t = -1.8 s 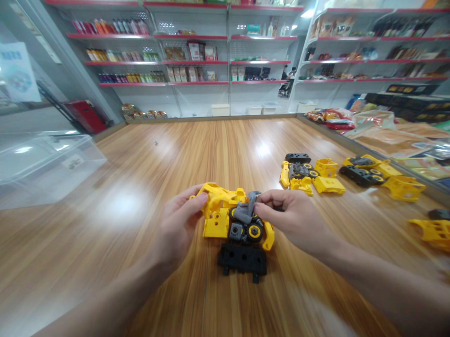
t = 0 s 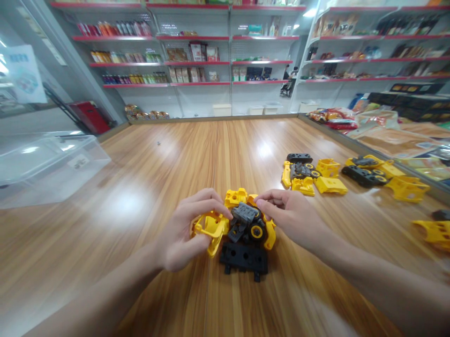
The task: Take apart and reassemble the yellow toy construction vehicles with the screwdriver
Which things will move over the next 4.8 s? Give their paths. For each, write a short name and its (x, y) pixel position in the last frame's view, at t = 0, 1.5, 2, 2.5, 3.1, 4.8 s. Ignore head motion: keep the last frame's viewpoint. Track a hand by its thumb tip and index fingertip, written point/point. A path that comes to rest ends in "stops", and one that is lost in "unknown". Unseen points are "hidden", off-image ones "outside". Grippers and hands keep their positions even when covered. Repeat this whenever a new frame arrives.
yellow toy cab: (210, 230) (220, 244) (224, 244) (226, 245) (205, 242) (205, 242)
small black screwdriver: hidden (275, 206) hidden hidden (285, 199) hidden
left hand: (211, 235)/(235, 221) (236, 281)/(245, 213) (239, 274)/(250, 217) (244, 274)/(253, 218) (194, 217)/(191, 234) (232, 251)/(244, 234)
right hand: (256, 201)/(253, 205) (268, 211)/(247, 193) (262, 233)/(231, 203) (262, 228)/(234, 204) (274, 205)/(272, 218) unknown

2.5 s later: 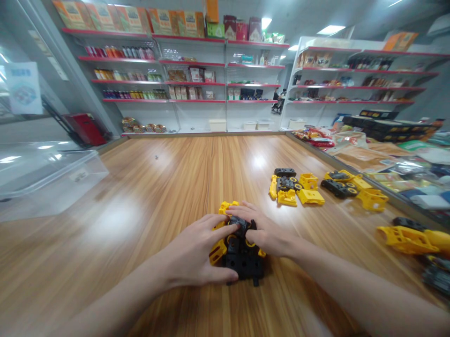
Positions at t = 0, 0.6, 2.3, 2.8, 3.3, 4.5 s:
yellow toy cab: (217, 251) (200, 245) stops
black toy chassis: (245, 265) (245, 265) hidden (237, 240) (227, 214) (195, 297)
small black screwdriver: hidden (269, 209) hidden hidden hidden (255, 225)
left hand: (233, 278)/(242, 227) (189, 226)/(187, 241) (221, 252)/(232, 238) (242, 270)/(237, 220) (209, 206)/(218, 200) (210, 301)/(244, 291)
right hand: (250, 235)/(226, 214) (260, 214)/(258, 226) unknown

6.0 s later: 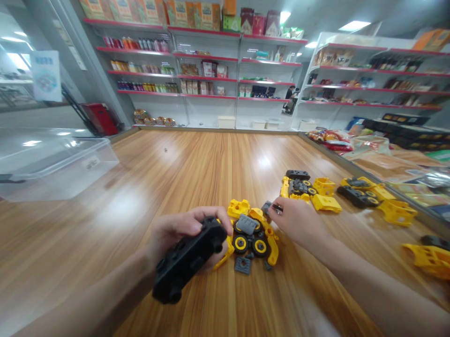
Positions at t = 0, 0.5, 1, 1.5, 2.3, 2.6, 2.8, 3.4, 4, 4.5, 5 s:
black toy chassis: (190, 259) (203, 265) (213, 250) (222, 259) (235, 273) (233, 273) (233, 278) (230, 268) (232, 266) stops
black wheel with yellow hub: (260, 246) (261, 246) (261, 244) (253, 234) (245, 243) (245, 242) (245, 246) (238, 237) (241, 239) stops
small black screwdriver: (278, 209) (272, 235) (272, 234) (273, 232) (273, 239) (274, 240) (272, 243) (268, 234) (262, 240) stops
left hand: (199, 226)/(229, 232) (216, 246)/(241, 240) (225, 233)/(236, 225) unknown
right hand: (273, 207)/(277, 215) (260, 253)/(262, 237) (263, 257)/(259, 244) (256, 244)/(251, 232) (248, 263)/(244, 235) (248, 262)/(243, 234) (246, 268)/(241, 237) (258, 237)/(259, 244) (256, 244)/(258, 251) (256, 244)/(262, 253) (256, 242)/(262, 253)

